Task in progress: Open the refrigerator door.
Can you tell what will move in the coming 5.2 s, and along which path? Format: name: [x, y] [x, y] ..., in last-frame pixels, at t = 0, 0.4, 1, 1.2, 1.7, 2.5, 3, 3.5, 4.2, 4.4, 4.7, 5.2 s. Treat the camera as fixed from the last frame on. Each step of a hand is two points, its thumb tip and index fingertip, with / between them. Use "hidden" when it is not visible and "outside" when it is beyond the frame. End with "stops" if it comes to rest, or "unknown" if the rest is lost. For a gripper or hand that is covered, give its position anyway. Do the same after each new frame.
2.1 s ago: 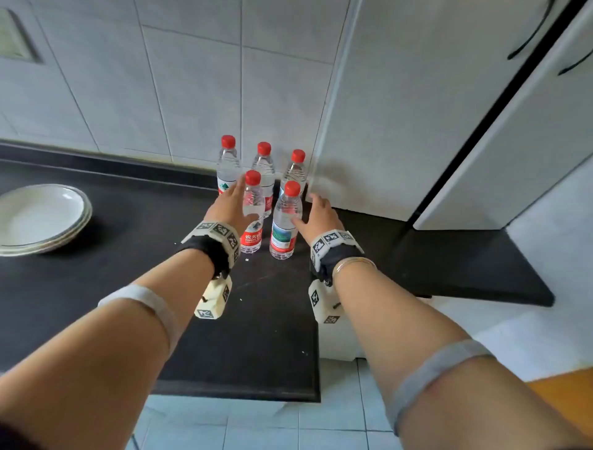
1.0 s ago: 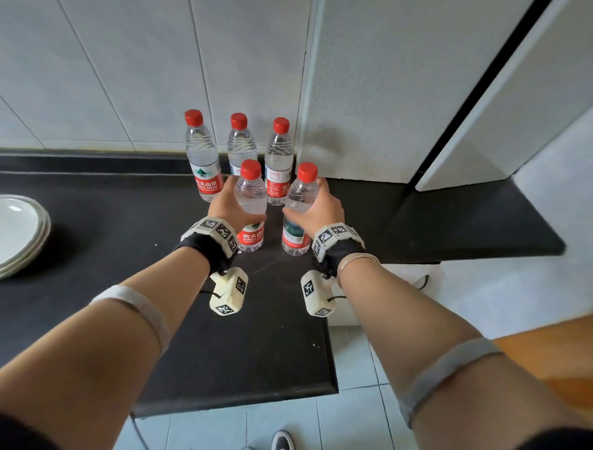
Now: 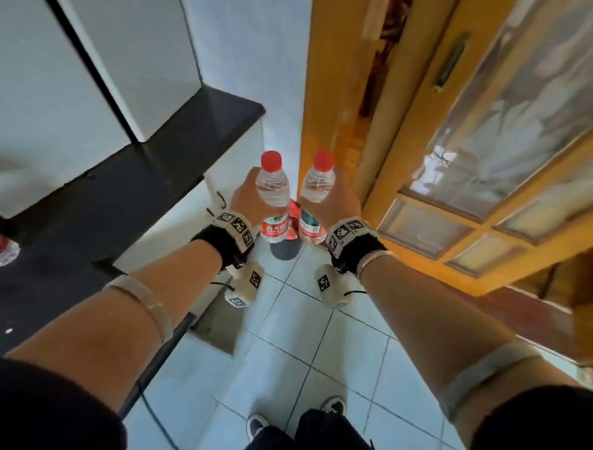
red-capped water bottle: [272, 198] [423, 209] outside outside outside outside outside outside outside outside outside outside
red-capped water bottle: [317, 198] [467, 220] outside outside outside outside outside outside outside outside outside outside
left hand: [290, 208]/[269, 177] [444, 227]/[432, 188] outside outside outside outside outside outside outside outside outside outside
right hand: [298, 196]/[327, 167] [451, 215]/[482, 203] outside outside outside outside outside outside outside outside outside outside

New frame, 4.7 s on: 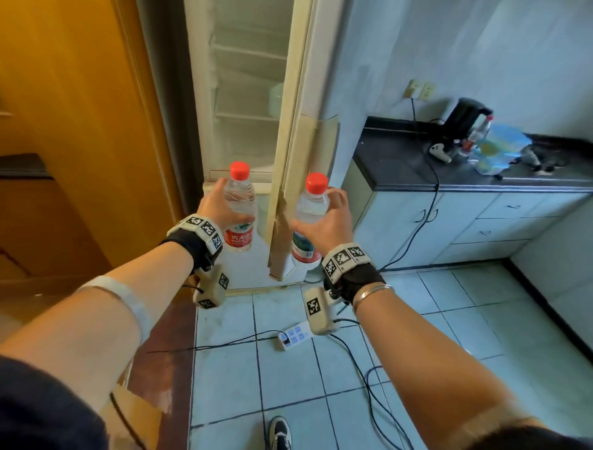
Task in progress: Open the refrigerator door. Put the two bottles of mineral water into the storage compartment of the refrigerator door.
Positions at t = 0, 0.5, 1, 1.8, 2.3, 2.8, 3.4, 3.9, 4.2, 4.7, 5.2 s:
red-capped water bottle: [239, 207] [265, 211] [288, 207] [340, 143] [360, 144] [361, 163] [363, 161] stops
red-capped water bottle: [310, 221] [316, 208] [359, 218] [375, 174] [385, 176] [387, 181] [380, 188] stops
white upper refrigerator door: [338, 111] [375, 118] [438, 123] [460, 120] stops
left hand: [257, 218]/[235, 183] [283, 224]/[260, 184] [304, 221]/[288, 185] [353, 147]/[340, 122] [374, 141]/[364, 121] [372, 162]/[363, 141] [369, 156]/[365, 135] [368, 149]/[365, 148] [368, 147]/[367, 147] [378, 164]/[379, 165] [439, 242]/[437, 240]
right hand: [290, 219]/[313, 197] [296, 207]/[324, 188] [344, 210]/[368, 199] [365, 164]/[389, 152] [372, 157]/[393, 157] [375, 157]/[397, 160] [370, 164]/[390, 163] [380, 154]/[399, 149] [390, 147]/[404, 146] [402, 164]/[407, 164] [459, 243]/[454, 241]

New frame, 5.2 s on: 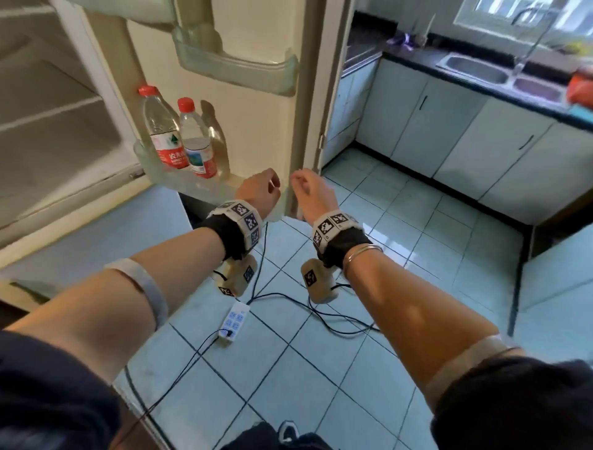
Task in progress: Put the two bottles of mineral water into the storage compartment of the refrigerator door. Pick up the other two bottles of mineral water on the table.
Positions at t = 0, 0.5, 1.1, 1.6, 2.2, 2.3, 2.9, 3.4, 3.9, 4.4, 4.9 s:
red-capped water bottle: hidden hidden outside outside outside outside outside outside outside outside [565, 230]
left hand: [277, 187]/[276, 185] [429, 224]/[431, 222] outside outside outside outside outside outside outside outside outside/[574, 203]
right hand: [293, 179]/[289, 178] [462, 233]/[455, 231] outside outside outside outside outside outside outside outside outside

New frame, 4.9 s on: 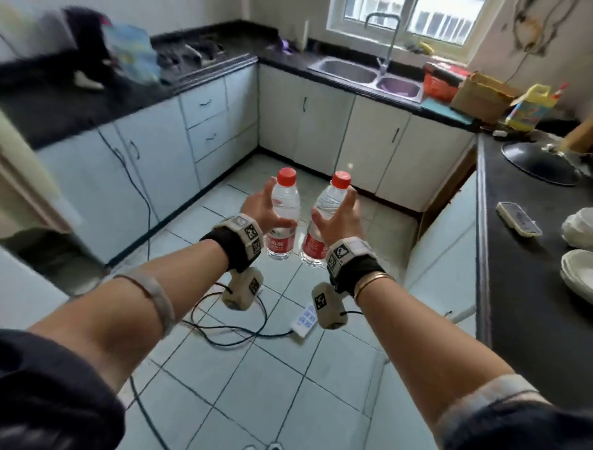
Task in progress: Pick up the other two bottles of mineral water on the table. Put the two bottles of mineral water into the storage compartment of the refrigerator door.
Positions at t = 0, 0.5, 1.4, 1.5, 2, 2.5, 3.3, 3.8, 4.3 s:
red-capped water bottle: [284, 213] [95, 221] outside outside outside outside outside outside outside
red-capped water bottle: [326, 218] [149, 213] outside outside outside outside outside outside outside
left hand: [295, 224]/[279, 185] [120, 225]/[72, 186] outside outside outside outside outside outside outside
right hand: [314, 211]/[344, 189] [130, 209]/[157, 172] outside outside outside outside outside outside outside

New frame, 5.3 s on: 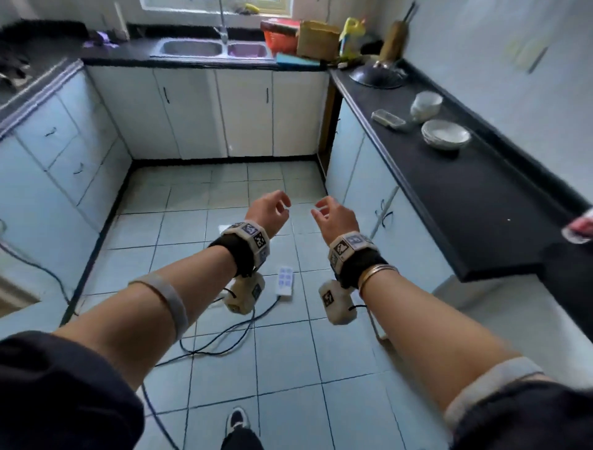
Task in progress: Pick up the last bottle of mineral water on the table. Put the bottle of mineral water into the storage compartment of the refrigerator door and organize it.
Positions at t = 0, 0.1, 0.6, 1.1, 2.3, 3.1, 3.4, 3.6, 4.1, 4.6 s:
red-capped water bottle: [580, 227] [580, 227] [580, 227] [580, 227] [516, 180] [268, 202] [144, 241] [48, 264] outside outside
left hand: [285, 211]/[288, 206] [319, 206]/[321, 203] [461, 181]/[465, 179] [561, 194]/[563, 194] [507, 165]/[507, 164] [251, 209]/[248, 204] [105, 261]/[102, 255] outside outside outside
right hand: [312, 208]/[316, 207] [345, 206]/[348, 205] [496, 192]/[496, 194] outside [534, 163]/[554, 157] [269, 204]/[282, 171] [125, 251]/[139, 215] [0, 283]/[21, 234] outside outside

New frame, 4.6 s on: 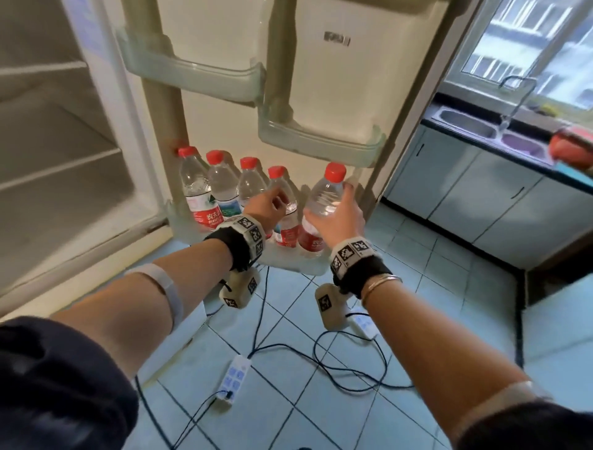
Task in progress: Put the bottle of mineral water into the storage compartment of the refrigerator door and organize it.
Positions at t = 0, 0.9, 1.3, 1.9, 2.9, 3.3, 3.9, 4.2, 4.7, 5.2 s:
red-capped water bottle: [284, 208] [284, 208] [291, 183] [289, 191] [295, 189] [301, 200] [300, 188] [301, 185] [300, 182] [285, 195]
red-capped water bottle: [322, 209] [330, 185] [343, 183] [336, 190] [324, 187] [324, 191] [324, 190] [325, 188] [325, 183] [326, 172]
left hand: [281, 204]/[285, 200] [283, 208]/[287, 208] [285, 209]/[286, 212] [281, 214]/[281, 218] [282, 214]/[282, 219] [297, 211]/[296, 193] [309, 192]/[306, 169] [309, 186]/[307, 166] [310, 172]/[301, 154] [241, 138]/[250, 134]
right hand: [302, 207]/[335, 186] [316, 182]/[345, 166] [327, 182]/[358, 169] [319, 189]/[346, 175] [313, 191]/[334, 174] [311, 195]/[332, 178] [311, 182]/[325, 179] [319, 180]/[329, 177] [321, 172]/[334, 157] [274, 151]/[270, 139]

